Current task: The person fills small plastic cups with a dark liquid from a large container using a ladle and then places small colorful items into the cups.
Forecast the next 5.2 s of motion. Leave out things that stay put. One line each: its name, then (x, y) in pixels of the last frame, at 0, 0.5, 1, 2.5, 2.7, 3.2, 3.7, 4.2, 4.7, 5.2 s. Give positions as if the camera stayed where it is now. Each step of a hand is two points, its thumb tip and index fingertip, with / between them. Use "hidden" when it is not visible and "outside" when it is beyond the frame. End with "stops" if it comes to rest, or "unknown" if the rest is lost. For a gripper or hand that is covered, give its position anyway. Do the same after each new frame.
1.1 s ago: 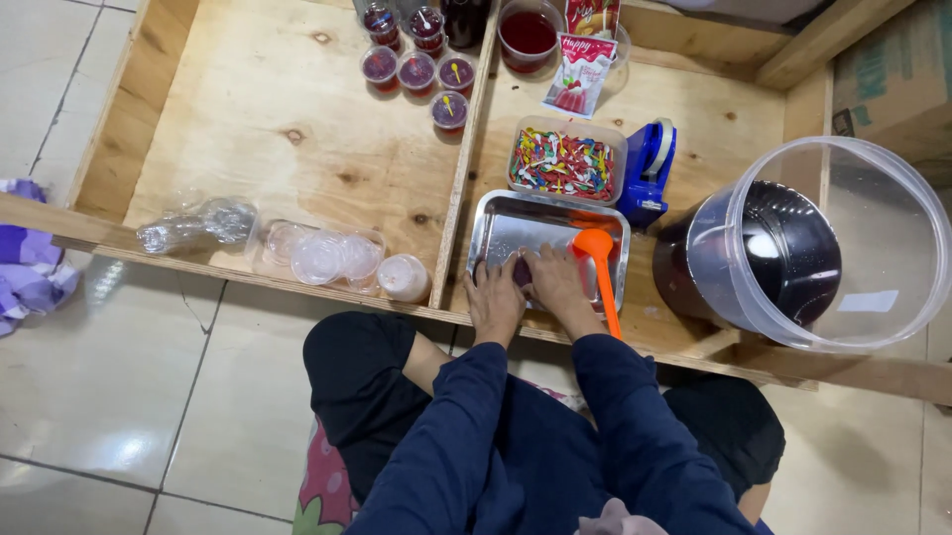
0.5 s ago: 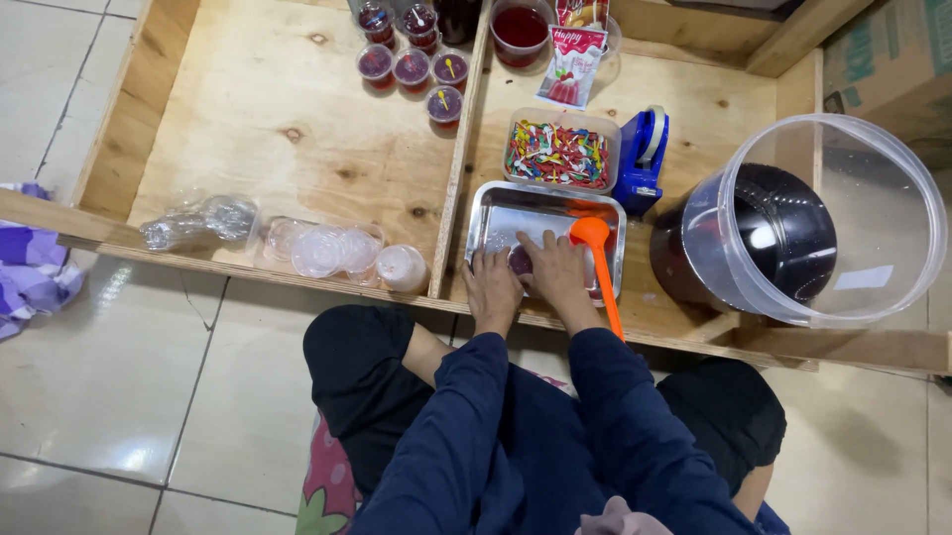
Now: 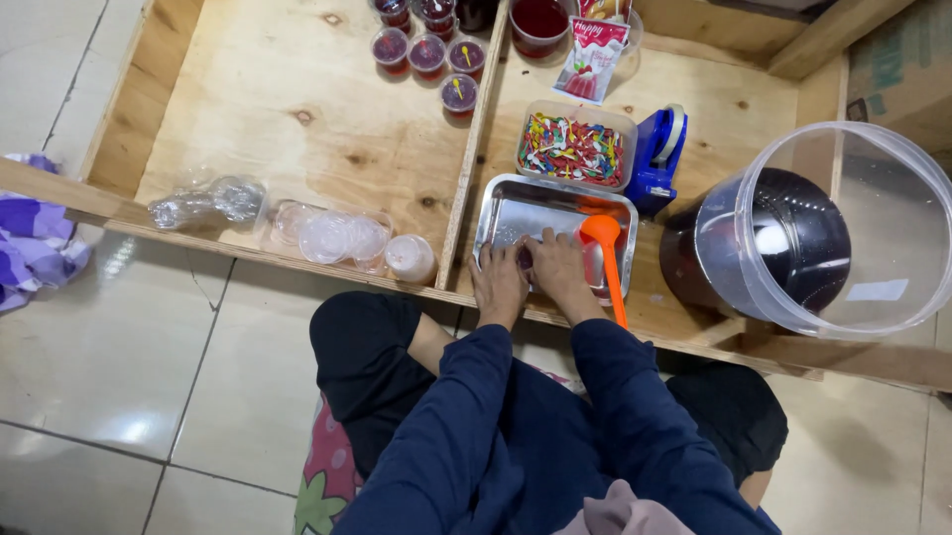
left hand: (517, 268)/(520, 247) (518, 263)/(522, 246) (519, 266)/(524, 247) (515, 274)/(514, 241) (515, 272)/(513, 241) (514, 271)/(517, 242) (514, 268)/(517, 242) (515, 268)/(516, 239) (519, 251)/(508, 249) (519, 246)/(502, 262)
right hand: (530, 266)/(527, 239) (531, 275)/(544, 230) (534, 275)/(533, 241) (527, 273)/(537, 233) (524, 270)/(544, 232) (526, 275)/(527, 234) (523, 275)/(547, 235) (522, 274)/(549, 235) (543, 253)/(554, 246) (543, 243)/(556, 255)

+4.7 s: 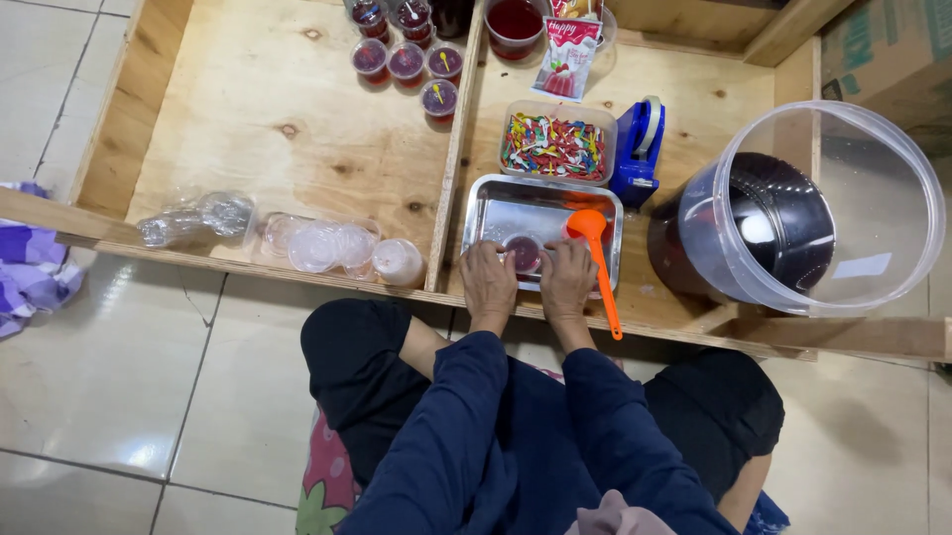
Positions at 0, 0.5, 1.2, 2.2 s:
left hand: (512, 252)/(501, 251) (511, 247)/(496, 264) (532, 207)/(523, 200) (564, 171)/(552, 167)
right hand: (536, 253)/(547, 245) (536, 243)/(549, 254) (552, 223)/(550, 208) (565, 178)/(571, 173)

